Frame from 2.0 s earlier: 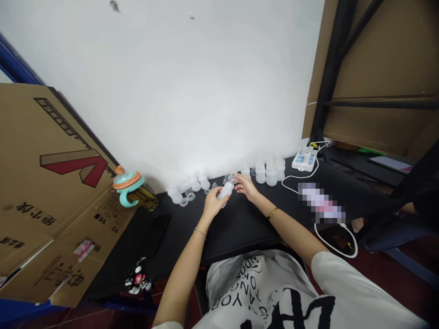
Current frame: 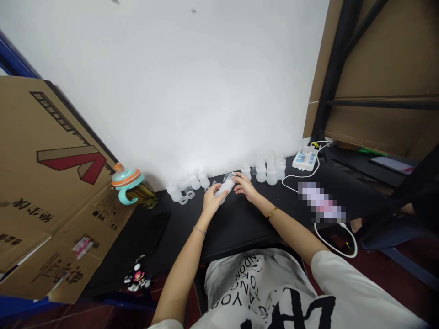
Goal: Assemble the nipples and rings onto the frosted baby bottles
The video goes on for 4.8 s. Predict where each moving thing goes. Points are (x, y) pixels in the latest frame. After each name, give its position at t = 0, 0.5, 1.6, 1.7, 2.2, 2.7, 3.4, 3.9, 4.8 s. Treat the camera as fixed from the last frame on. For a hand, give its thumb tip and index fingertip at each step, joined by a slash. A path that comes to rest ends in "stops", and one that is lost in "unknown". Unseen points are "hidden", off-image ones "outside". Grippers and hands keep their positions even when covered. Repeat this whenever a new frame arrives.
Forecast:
left hand: (226, 190)/(223, 185) (227, 190)/(223, 186) (227, 190)/(224, 186) (227, 190)/(224, 186) (227, 190)/(223, 186) (226, 189)/(223, 186) (222, 185)/(222, 186) (213, 181)/(218, 185) (216, 182)/(219, 185)

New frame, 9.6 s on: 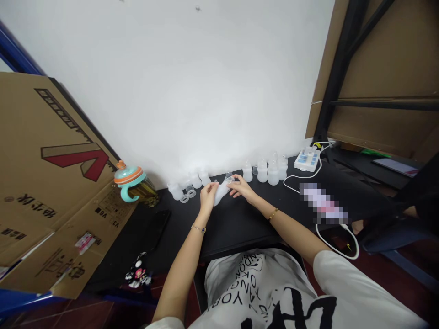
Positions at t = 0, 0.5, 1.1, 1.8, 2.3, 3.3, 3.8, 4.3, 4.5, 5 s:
frosted baby bottle: (221, 193) (222, 198) (225, 197) (233, 194) stops
left hand: (218, 183)/(219, 184) (222, 185)/(222, 186) (227, 186)/(225, 182) (238, 206)/(229, 176) (240, 208)/(229, 177) stops

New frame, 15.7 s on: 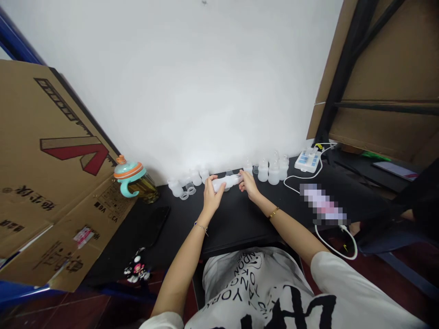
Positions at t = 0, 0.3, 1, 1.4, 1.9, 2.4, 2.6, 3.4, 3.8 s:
frosted baby bottle: (224, 184) (224, 188) (224, 187) (220, 183) (220, 184) (221, 186) (221, 186) (233, 180) (250, 175)
clear bottle cap: (237, 179) (236, 186) (236, 185) (234, 176) (232, 175) (233, 178) (233, 177) (240, 170) (254, 165)
left hand: (223, 183)/(217, 177) (219, 180)/(217, 178) (215, 180)/(219, 179) (212, 177)/(216, 179) (210, 176)/(221, 181) (217, 179)/(224, 183) (216, 179)/(226, 184) (212, 179)/(225, 183) (219, 182)/(225, 183)
right hand: (239, 169)/(239, 175) (236, 176)/(235, 183) (239, 176)/(234, 180) (240, 169)/(234, 172) (231, 176)/(234, 173) (228, 180)/(232, 173) (227, 182)/(230, 174) (234, 172)/(239, 168) (246, 165)/(252, 159)

